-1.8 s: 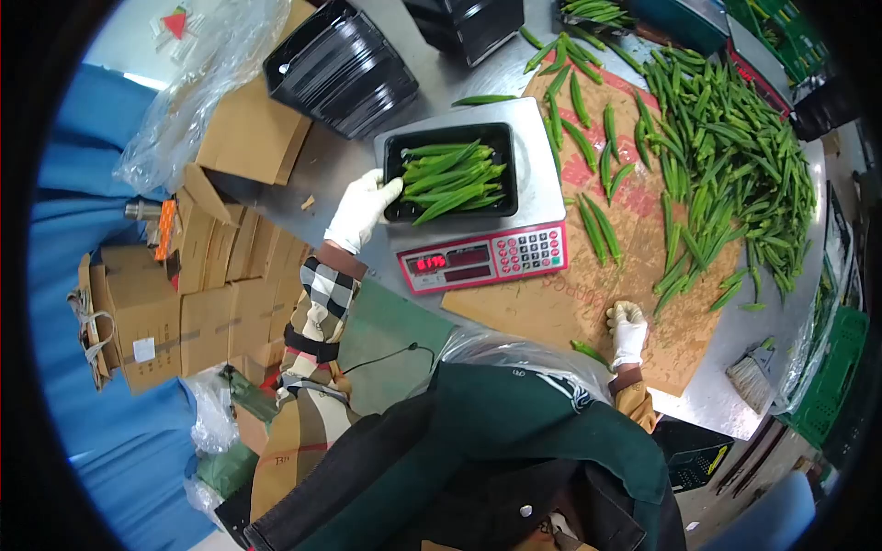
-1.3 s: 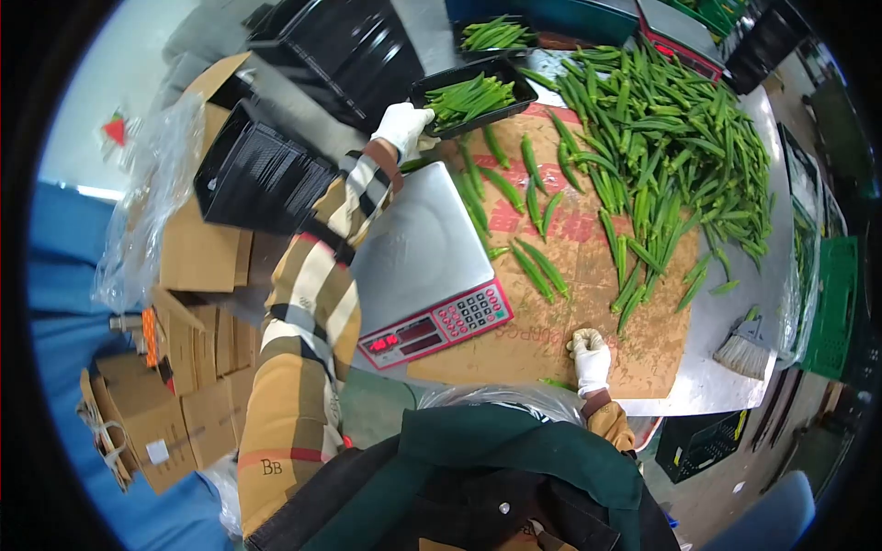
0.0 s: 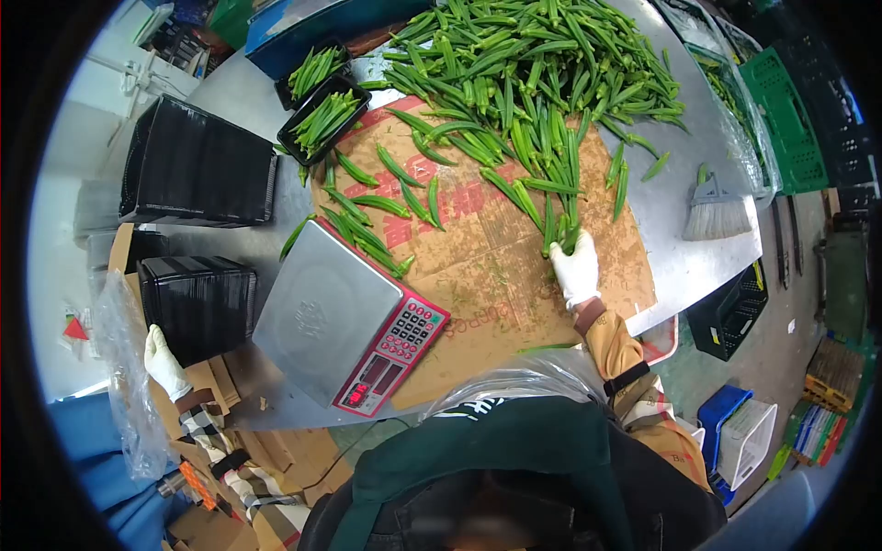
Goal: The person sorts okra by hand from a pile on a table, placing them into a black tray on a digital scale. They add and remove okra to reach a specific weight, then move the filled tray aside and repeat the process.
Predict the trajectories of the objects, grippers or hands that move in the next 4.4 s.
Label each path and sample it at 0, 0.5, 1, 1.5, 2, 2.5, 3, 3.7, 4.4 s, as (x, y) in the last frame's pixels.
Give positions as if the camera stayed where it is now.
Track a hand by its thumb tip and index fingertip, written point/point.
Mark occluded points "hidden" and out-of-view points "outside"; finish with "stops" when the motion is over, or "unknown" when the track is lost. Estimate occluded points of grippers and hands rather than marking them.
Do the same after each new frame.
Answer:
black plastic tray: hidden (299, 302) (296, 325) stops
bunch of okra: (560, 234) (555, 239) (516, 188) (502, 169) (535, 174) (576, 187) (570, 191) (501, 290) (261, 382)
left hand: (155, 329)/(152, 323) (314, 347)/(310, 334) (439, 197)/(407, 185) (385, 153)/(377, 164) (352, 171)/(340, 167) (366, 169)/(349, 157) (403, 189)/(395, 177) (440, 253)/(485, 255) (250, 337)/(262, 314)
right hand: (551, 246)/(566, 233) (551, 258)/(569, 236) (518, 206)/(533, 186) (503, 187)/(508, 171) (548, 190)/(543, 163) (569, 209)/(582, 181) (562, 212)/(582, 183) (532, 277)/(505, 259) (291, 341)/(292, 335)

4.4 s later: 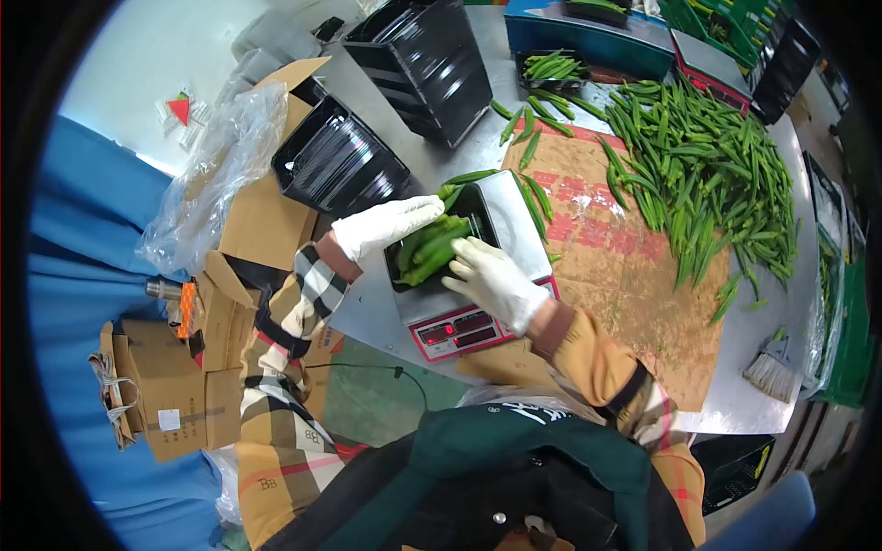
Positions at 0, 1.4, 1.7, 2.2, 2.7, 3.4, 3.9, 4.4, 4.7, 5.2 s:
black plastic tray: (441, 238) (485, 245) (502, 246) (500, 248) (541, 144) (543, 52) stops
black plastic tray: hidden hidden hidden hidden hidden hidden hidden (440, 207) (480, 228) (480, 228)
bunch of okra: (431, 248) (478, 236) (478, 236) (478, 236) (539, 140) (544, 50) stops
okra pod: hidden hidden hidden (606, 323) (605, 316) (606, 318) (608, 315) (640, 259) (625, 157) hidden
left hand: (438, 210)/(446, 204) (445, 268)/(442, 266) (448, 258)/(443, 250) (415, 245)/(418, 242) (498, 159)/(502, 164) (483, 55)/(471, 39) (303, 167)/(304, 165) (415, 226)/(417, 226) (466, 143)/(479, 135) (525, 96)/(516, 103)
right hand: (461, 241)/(452, 240) (545, 273)/(541, 257) (497, 259)/(489, 247) (606, 339)/(616, 324) (600, 339)/(616, 330) (599, 336)/(615, 331) (599, 335)/(615, 329) (628, 268)/(628, 263) (620, 164)/(619, 163) (591, 109)/(589, 99)

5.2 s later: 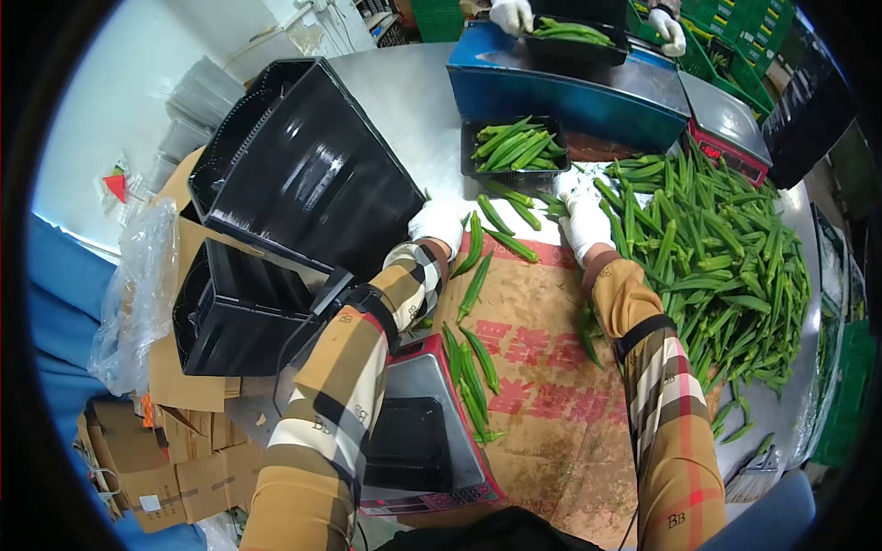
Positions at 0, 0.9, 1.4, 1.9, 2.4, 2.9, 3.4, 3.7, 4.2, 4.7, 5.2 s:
bunch of okra: (554, 205) (531, 207) (555, 268) (499, 247) (593, 276) (636, 533) (643, 411) (597, 330) (606, 448) (442, 476) (384, 435)
okra pod: hidden hidden hidden hidden hidden hidden hidden hidden (530, 471) (530, 471) (510, 474)
left hand: (469, 208)/(458, 213) (487, 251)/(477, 224) (469, 245)/(454, 214) (447, 259)/(444, 245) (408, 317)/(404, 308) (496, 280)/(505, 262) (504, 266)/(516, 260) (497, 368)/(502, 369) (588, 444)/(591, 423) (432, 468)/(474, 481) (252, 421)/(315, 403)
right hand: (566, 211)/(564, 195) (537, 227)/(546, 217) (542, 279)/(535, 266) (495, 262)/(499, 242) (565, 270)/(571, 262) outside/(625, 544) (641, 413)/(653, 394) (613, 343)/(626, 328) (613, 463)/(603, 430) (480, 524)/(449, 488) (518, 479)/(530, 459)

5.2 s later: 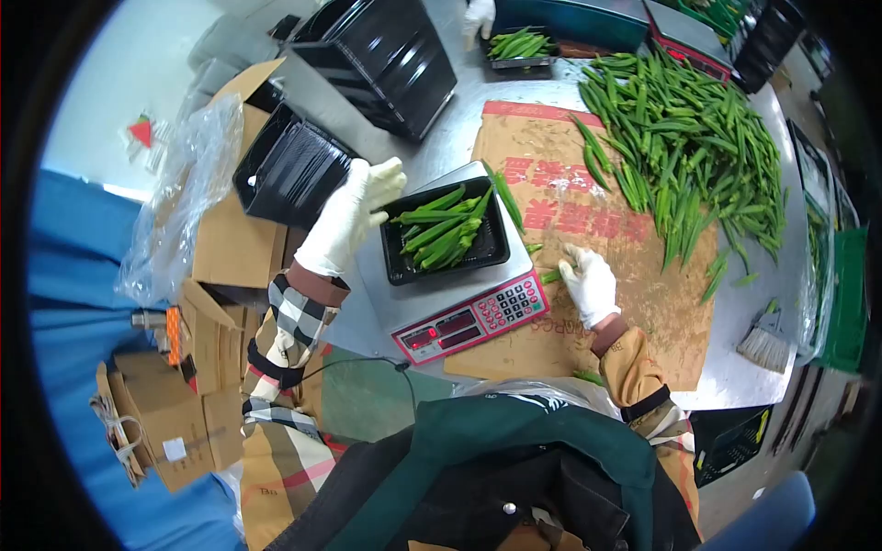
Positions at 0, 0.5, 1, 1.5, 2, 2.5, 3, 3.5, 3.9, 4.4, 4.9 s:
black plastic tray: (444, 230) (444, 230) (444, 230) (482, 163) (489, 92) (524, 78) stops
bunch of okra: (444, 229) (444, 229) (444, 229) (483, 161) (492, 88) (526, 75) stops
okra pod: (551, 275) (566, 227) (446, 262) (477, 189) hidden hidden hidden hidden hidden hidden hidden
bunch of okra: hidden hidden hidden hidden (506, 204) (495, 187) (521, 233) (628, 262) (617, 253) (493, 174) (490, 175)
left hand: (356, 157)/(400, 165) (313, 232)/(342, 230) (361, 239)/(371, 236) (430, 164)/(430, 173) (469, 103)/(458, 111) (494, 82)/(484, 81) (488, 179)/(494, 176) (504, 175)/(503, 174) (582, 117)/(586, 97) (266, 105)/(273, 103) (273, 200)/(261, 196)
right hand: (561, 265)/(568, 247) (570, 252)/(573, 240) (565, 283)/(567, 274) (569, 295)/(574, 293) (567, 268)/(570, 263) (508, 206)/(514, 187) (544, 243)/(537, 230) (625, 281)/(629, 267) (611, 270)/(615, 257) (497, 193)/(510, 184) (505, 192)/(505, 188)

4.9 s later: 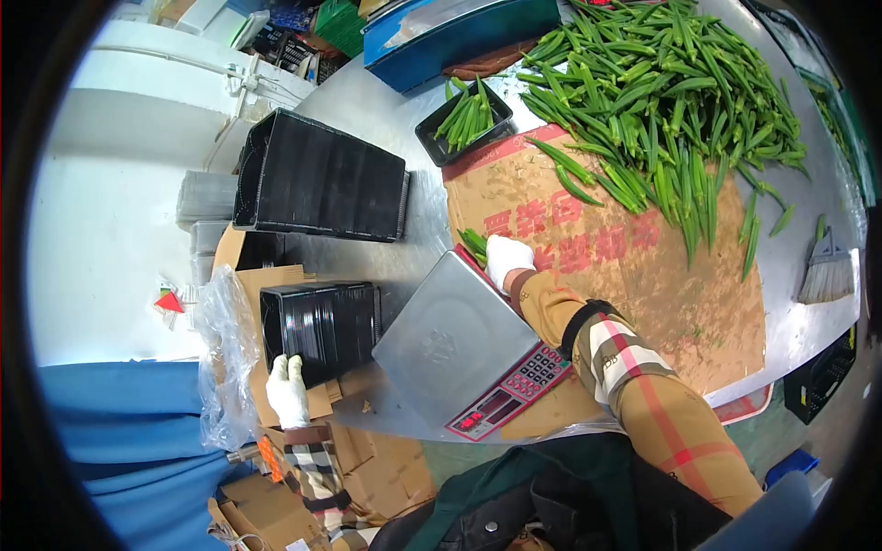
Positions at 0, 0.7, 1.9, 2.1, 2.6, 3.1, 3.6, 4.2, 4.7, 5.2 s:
black plastic tray: hidden hidden hidden (329, 458) (468, 363) stops
short stack of black trays: (320, 328) (315, 333) (380, 440) (380, 435) (370, 442) stops
bunch of okra: (474, 247) (567, 212) (661, 291) (670, 285) (687, 326) (742, 227) (703, 230) (685, 295) (691, 314) (695, 311)
left hand: (294, 359)/(284, 357) (326, 381)/(309, 377) (359, 479)/(366, 487) (349, 483)/(357, 488) (489, 425)/(481, 417) (680, 220)/(680, 210) (699, 206)/(695, 201) (658, 308)/(652, 288) (610, 345)/(608, 325) (617, 364)/(609, 351)
right hand: (494, 259)/(494, 253) (559, 237)/(562, 233) (663, 318)/(672, 286) (663, 307)/(669, 288) (688, 321)/(673, 310) (732, 222)/(733, 217) (694, 226)/(693, 221) (680, 312)/(680, 288) (711, 337)/(719, 322) (704, 344)/(710, 323)

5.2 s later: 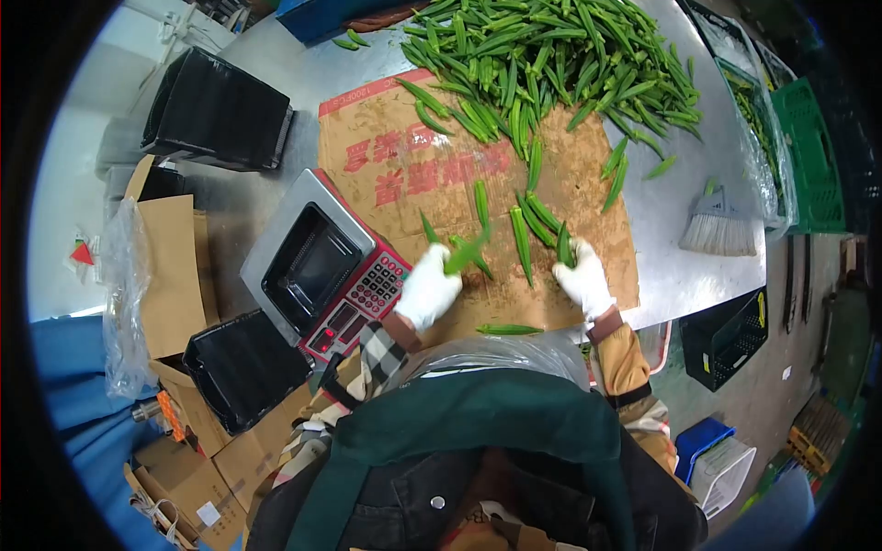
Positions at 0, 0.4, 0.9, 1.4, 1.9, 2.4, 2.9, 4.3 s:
black plastic tray: (311, 267) (311, 267) (311, 267) (311, 267) (311, 267) (311, 267) (311, 267) (352, 83)
bunch of okra: (549, 237) (533, 216) (514, 227) (458, 206) (296, 249) (302, 273) (302, 273) (348, 79)
left hand: (455, 274)/(447, 262) (433, 238)/(430, 223) (469, 258)/(470, 250) (441, 250)/(440, 230) (267, 252)/(269, 234) (231, 302)/(229, 288) (246, 305)/(245, 297) (325, 104)/(322, 96)
right hand: (556, 266)/(564, 249) (536, 233)/(551, 207) (513, 251)/(536, 222) (469, 225)/(480, 195) (283, 273)/(289, 252) (489, 250)/(485, 245) (489, 255)/(488, 257) (499, 184)/(499, 176)

